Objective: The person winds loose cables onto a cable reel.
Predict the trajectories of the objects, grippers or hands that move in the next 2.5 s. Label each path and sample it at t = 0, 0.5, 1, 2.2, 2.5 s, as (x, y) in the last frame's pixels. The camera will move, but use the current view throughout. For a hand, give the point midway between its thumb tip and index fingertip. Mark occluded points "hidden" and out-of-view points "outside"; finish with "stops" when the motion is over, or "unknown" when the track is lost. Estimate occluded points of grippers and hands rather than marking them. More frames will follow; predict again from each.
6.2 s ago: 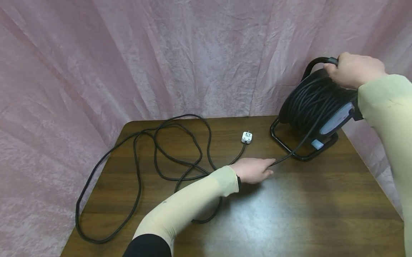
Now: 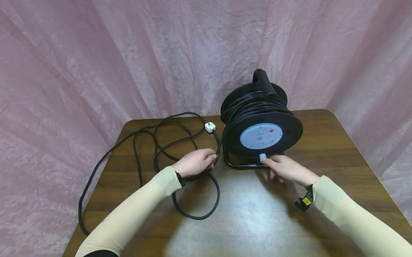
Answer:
black cable with white plug: (207, 171) (206, 170) (204, 169) (190, 164) (190, 166)
left hand: (214, 157) (209, 155) (209, 150) (205, 114) (199, 96)
right hand: (262, 163) (254, 164) (244, 165) (239, 160) (245, 160)

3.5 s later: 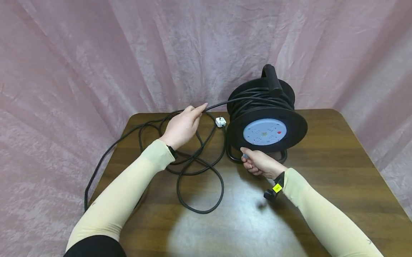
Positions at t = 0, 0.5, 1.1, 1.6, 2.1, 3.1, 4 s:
black cable with white plug: (194, 157) (195, 157) (196, 158) (195, 158) (196, 158) (203, 161) (205, 163)
left hand: (202, 110) (202, 115) (210, 114) (212, 116) (217, 122) (220, 122) (223, 126)
right hand: (241, 156) (237, 155) (235, 151) (240, 141) (251, 132) (273, 126) (282, 125)

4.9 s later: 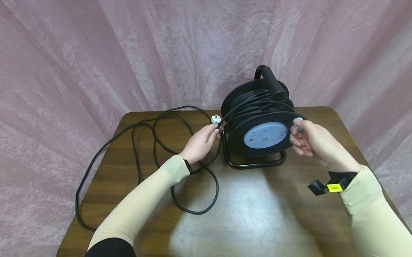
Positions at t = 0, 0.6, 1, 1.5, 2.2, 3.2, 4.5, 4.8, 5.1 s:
right hand: (292, 129) (296, 135) (295, 138) (293, 143) (288, 149) (279, 155) (270, 159) (267, 160) (263, 161)

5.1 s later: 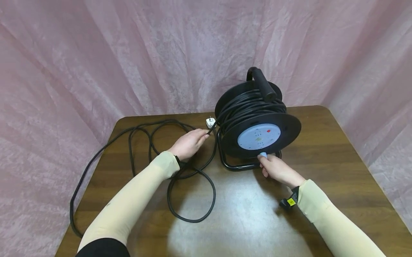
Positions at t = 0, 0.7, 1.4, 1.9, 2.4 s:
left hand: (208, 136) (208, 137) (208, 134) (207, 134) (191, 137)
right hand: (257, 162) (248, 164) (242, 164) (238, 164) (234, 163)

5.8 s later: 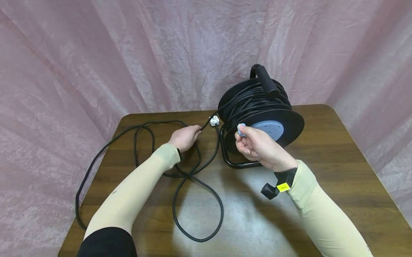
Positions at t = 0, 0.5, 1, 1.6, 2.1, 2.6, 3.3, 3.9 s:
black cable with white plug: (190, 174) (188, 175) (188, 176) (191, 173) (196, 170) (199, 168) (202, 165) (203, 163)
left hand: (200, 133) (201, 132) (199, 134) (197, 132) (201, 131) (202, 132) (205, 131) (207, 129)
right hand: (236, 134) (243, 130) (250, 128) (262, 124) (272, 122) (278, 124) (286, 126) (289, 128)

